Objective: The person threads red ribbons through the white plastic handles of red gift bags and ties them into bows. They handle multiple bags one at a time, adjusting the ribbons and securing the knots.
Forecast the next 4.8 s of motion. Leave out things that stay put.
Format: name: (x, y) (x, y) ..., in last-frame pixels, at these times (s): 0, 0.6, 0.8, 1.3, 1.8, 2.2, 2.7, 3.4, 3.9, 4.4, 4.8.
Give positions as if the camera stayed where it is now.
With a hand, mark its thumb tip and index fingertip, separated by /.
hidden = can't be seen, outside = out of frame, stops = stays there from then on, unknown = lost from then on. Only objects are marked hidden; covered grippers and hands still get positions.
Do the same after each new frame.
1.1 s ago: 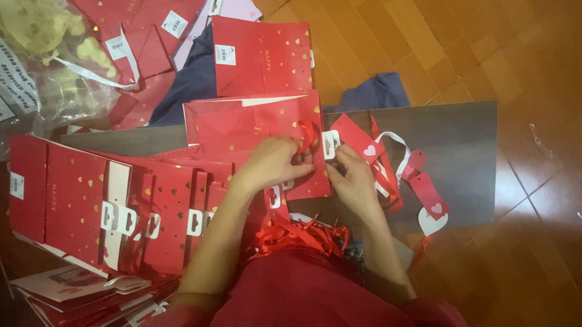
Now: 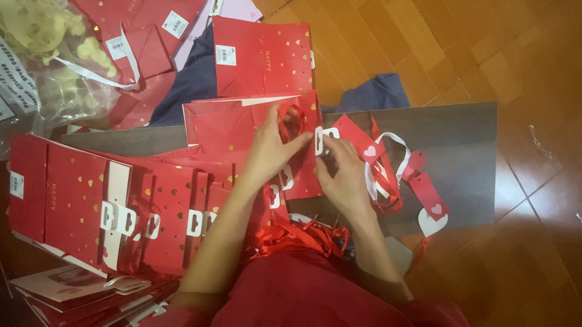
red gift bag with gold hearts: (250, 136) (247, 137) (246, 137) (247, 137) (247, 137) (247, 137) (254, 134) (236, 150) (212, 155) stops
red ribbon: (291, 122) (289, 123) (287, 122) (288, 122) (288, 124) (288, 129) (306, 182) hidden hidden hidden hidden
left hand: (310, 135)/(291, 112) (305, 130)/(298, 119) (300, 125)/(297, 124) (305, 129)/(302, 123) (304, 130)/(299, 126) (303, 129)/(297, 129) (312, 204)/(323, 185) (310, 173)/(319, 158) (290, 122)/(294, 115) (303, 148)/(292, 135) (300, 148)/(293, 143)
right hand: (321, 160)/(323, 136) (314, 138)/(317, 106) (311, 136)/(317, 110) (310, 138)/(312, 119) (315, 139)/(313, 126) (315, 140)/(314, 126) (307, 142)/(315, 129) (290, 179)/(284, 162) (311, 155)/(306, 142) (309, 155)/(307, 140) (304, 162)/(303, 136)

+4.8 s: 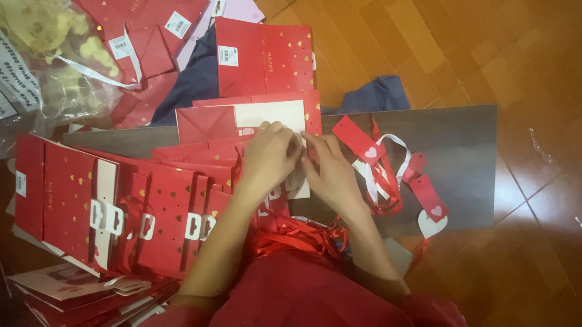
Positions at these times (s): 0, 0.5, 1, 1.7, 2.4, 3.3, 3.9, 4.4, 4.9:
cream and red gift bag: (246, 127) (254, 131) (256, 138) (256, 138) (252, 141) (255, 141) (253, 140) (255, 137) (257, 133)
white ribbon: hidden (321, 179) (302, 150) (309, 141) (292, 125) (287, 131) (288, 133) (309, 160) (306, 148)
left hand: (300, 148)/(293, 143) (311, 179)/(318, 177) (312, 158)/(316, 147) (317, 145)/(316, 119) (304, 127)/(301, 127) (306, 129)/(303, 127) (306, 130)/(304, 129) (311, 169)/(310, 156) (310, 160)/(305, 153)
right hand: (304, 162)/(304, 136) (304, 169)/(302, 131) (320, 166)/(315, 133) (323, 150)/(332, 114) (316, 142)/(317, 131) (319, 137)/(314, 133) (322, 132)/(315, 133) (326, 137)/(317, 135) (320, 167)/(316, 156)

